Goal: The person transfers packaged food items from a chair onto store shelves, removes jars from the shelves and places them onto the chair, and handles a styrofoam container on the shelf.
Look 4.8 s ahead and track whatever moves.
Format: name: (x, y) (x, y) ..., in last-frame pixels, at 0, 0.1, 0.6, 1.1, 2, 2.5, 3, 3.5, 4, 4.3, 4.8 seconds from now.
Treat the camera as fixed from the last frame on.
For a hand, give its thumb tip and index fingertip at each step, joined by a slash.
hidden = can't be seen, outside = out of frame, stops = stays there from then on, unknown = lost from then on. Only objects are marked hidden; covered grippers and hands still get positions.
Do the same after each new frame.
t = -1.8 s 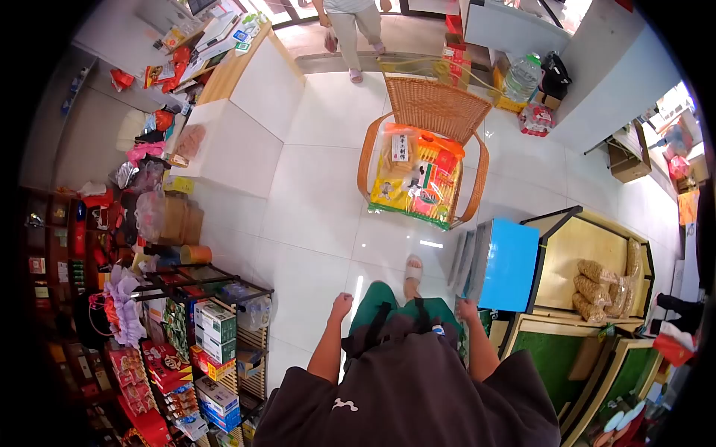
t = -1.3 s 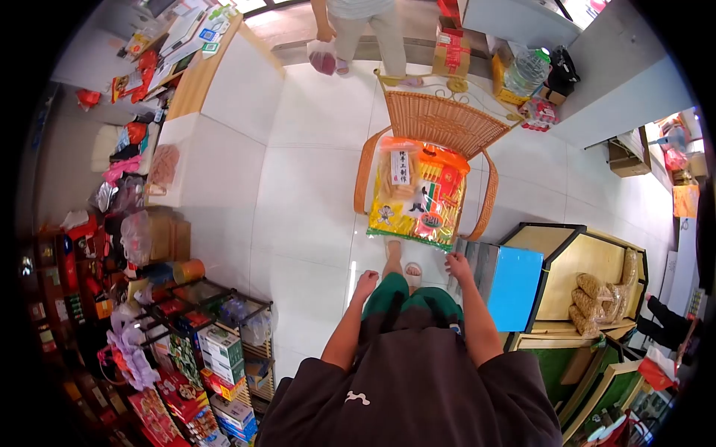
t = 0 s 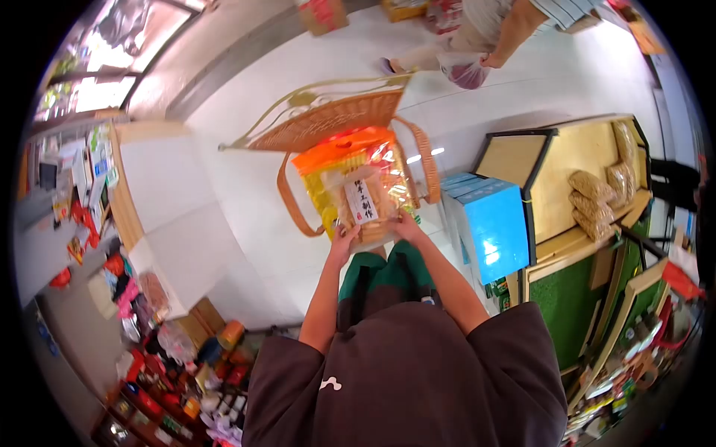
clear snack pouch with white label: (362, 201) (376, 199) (427, 260) (447, 302) (452, 396) (485, 404) (494, 411) (497, 426) (511, 427) (523, 423) (530, 412)
left hand: (357, 229)/(350, 223) (366, 228)/(357, 219) (402, 274)/(405, 253) (427, 318)/(429, 304) (453, 402)/(456, 390) (487, 409)/(488, 397) (494, 416)/(496, 408) (495, 428)/(498, 422) (508, 429)/(509, 424) (518, 425)/(519, 421) (525, 416)/(525, 411)
right hand: (383, 223)/(388, 213) (394, 229)/(401, 218) (412, 297)/(422, 288) (431, 341)/(438, 324) (443, 406)/(437, 401) (478, 413)/(474, 411) (486, 421)/(484, 418) (489, 433)/(488, 432) (504, 435)/(504, 434) (515, 431)/(516, 429) (526, 422)/(526, 418)

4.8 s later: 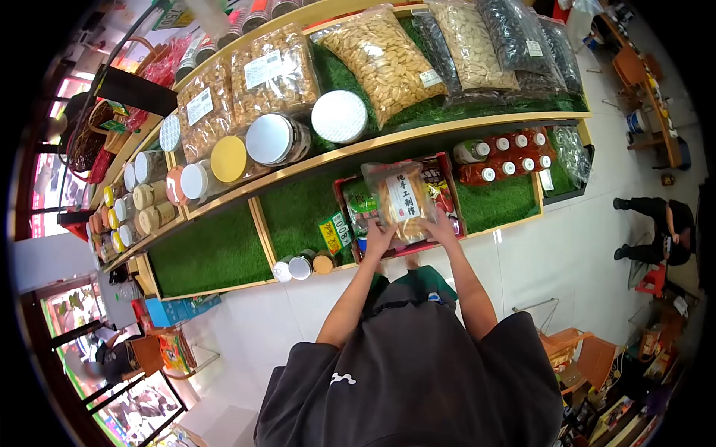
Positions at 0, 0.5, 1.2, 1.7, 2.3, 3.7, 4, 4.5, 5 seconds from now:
clear snack pouch with white label: (402, 200) (400, 208) (404, 215) (406, 212) (406, 215) (404, 206) (402, 195) (398, 190) (398, 190)
left hand: (396, 225)/(383, 224) (398, 233)/(382, 219) (397, 235)/(381, 220) (408, 239)/(394, 220) (417, 245)/(397, 220) (414, 253)/(393, 231) (409, 245)/(390, 222) (397, 249)/(378, 228) (381, 271)/(374, 253)
right hand: (416, 219)/(428, 205) (385, 194)/(386, 169) (372, 199)/(372, 178) (369, 198)/(366, 174) (398, 190)/(393, 169) (422, 237)/(413, 239) (421, 228)/(411, 231) (414, 229)/(408, 230) (405, 246)/(407, 234)

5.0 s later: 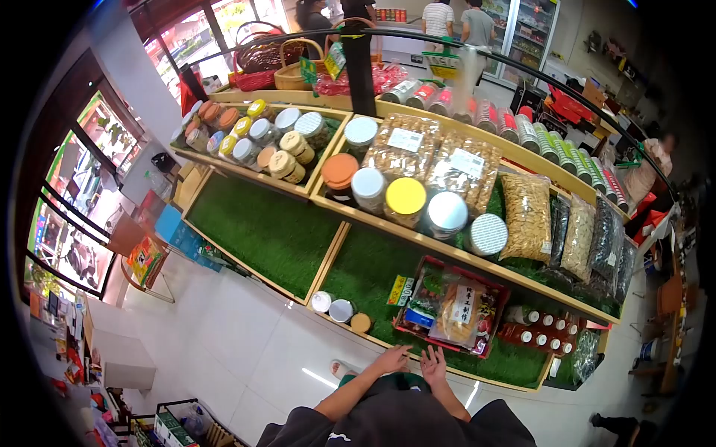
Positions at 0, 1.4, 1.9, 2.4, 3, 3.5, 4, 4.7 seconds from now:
left hand: (407, 358)/(412, 342) (205, 346)/(208, 348) (186, 337)/(190, 340) (149, 296)/(152, 299) (140, 284)/(141, 287) (135, 272)/(133, 274) (137, 268)/(137, 271) (133, 266)/(137, 268)
right hand: (437, 352)/(440, 346) (245, 283)/(249, 284) (216, 275)/(222, 278) (177, 260)/(181, 262) (157, 246)/(161, 249) (151, 256)/(156, 254) (151, 251)/(159, 244) (144, 248)/(150, 244)

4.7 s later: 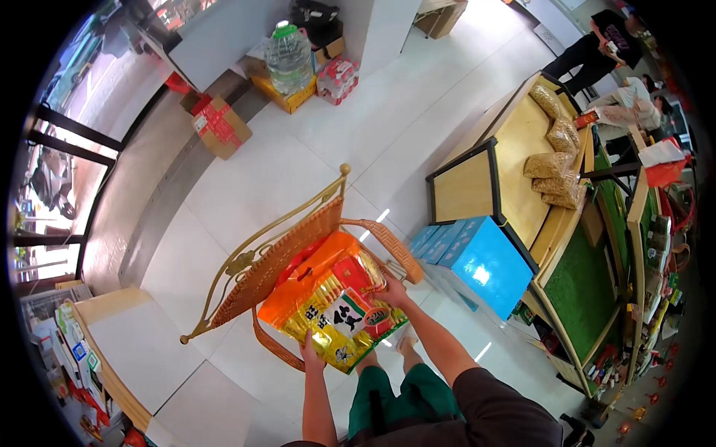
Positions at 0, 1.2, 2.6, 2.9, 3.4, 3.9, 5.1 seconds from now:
yellow rice cracker bag with orange top: (339, 308) (520, 353) (582, 356) (588, 361) (592, 375) (593, 384) (613, 356)
left hand: (310, 332)/(309, 327) (510, 343)/(507, 326) (587, 339)/(586, 328) (593, 352)/(595, 338) (592, 371)/(594, 355) (597, 376)/(596, 366) (615, 350)/(614, 343)
right hand: (370, 297)/(377, 279) (536, 383)/(532, 382) (582, 379)/(581, 379) (585, 383)/(584, 382) (592, 392)/(593, 388) (590, 402)/(591, 399) (615, 368)/(615, 364)

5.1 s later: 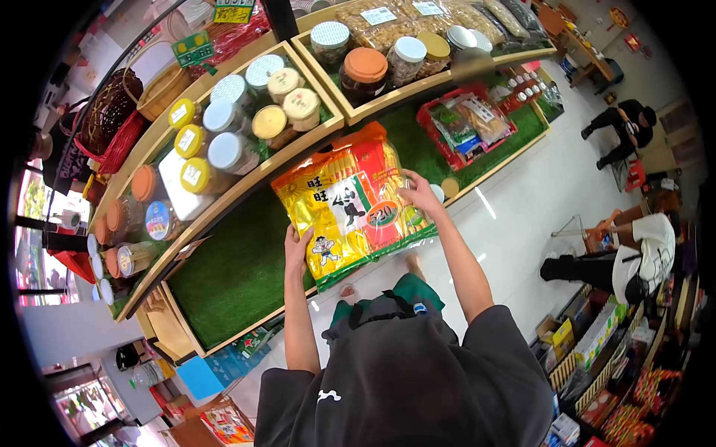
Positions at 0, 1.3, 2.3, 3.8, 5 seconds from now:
yellow rice cracker bag with orange top: (350, 207) (395, 154) (397, 145) stops
left hand: (311, 229)/(303, 222) (374, 175)/(357, 157) (367, 214)/(360, 208) (293, 435)/(295, 432) (242, 432)/(246, 432)
right hand: (398, 190)/(401, 172) (427, 147)/(431, 130) (440, 165)/(438, 159) (242, 366)/(239, 357) (227, 409)/(222, 399)

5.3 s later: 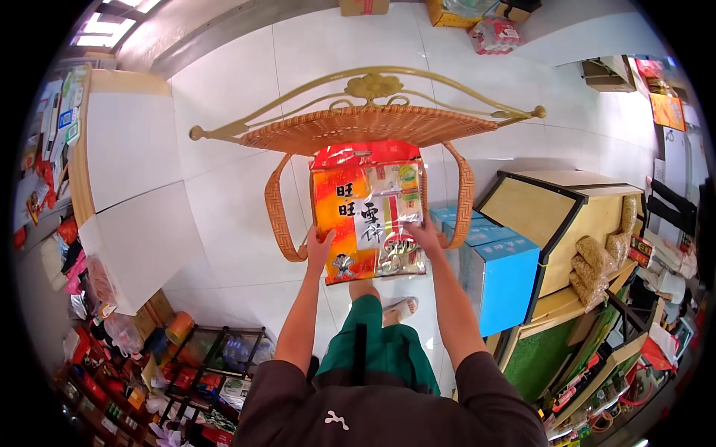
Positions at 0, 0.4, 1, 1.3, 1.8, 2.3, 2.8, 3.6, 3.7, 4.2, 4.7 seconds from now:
orange snow cracker bag with red top: (368, 215) (383, 272) (500, 388) (494, 435) outside outside outside outside outside outside (503, 444)
left hand: (333, 231)/(326, 229) (327, 277)/(322, 277) (460, 352)/(447, 351) (498, 402)/(493, 396) (490, 442)/(494, 436) (505, 430)/(512, 418) (496, 441)/(501, 433) outside outside (497, 446)/(502, 439) (508, 434)/(513, 426)
right hand: (406, 224)/(411, 213) (422, 284)/(428, 276) (477, 394)/(483, 382) (467, 440)/(473, 433) outside outside outside outside outside outside (493, 444)/(495, 444)

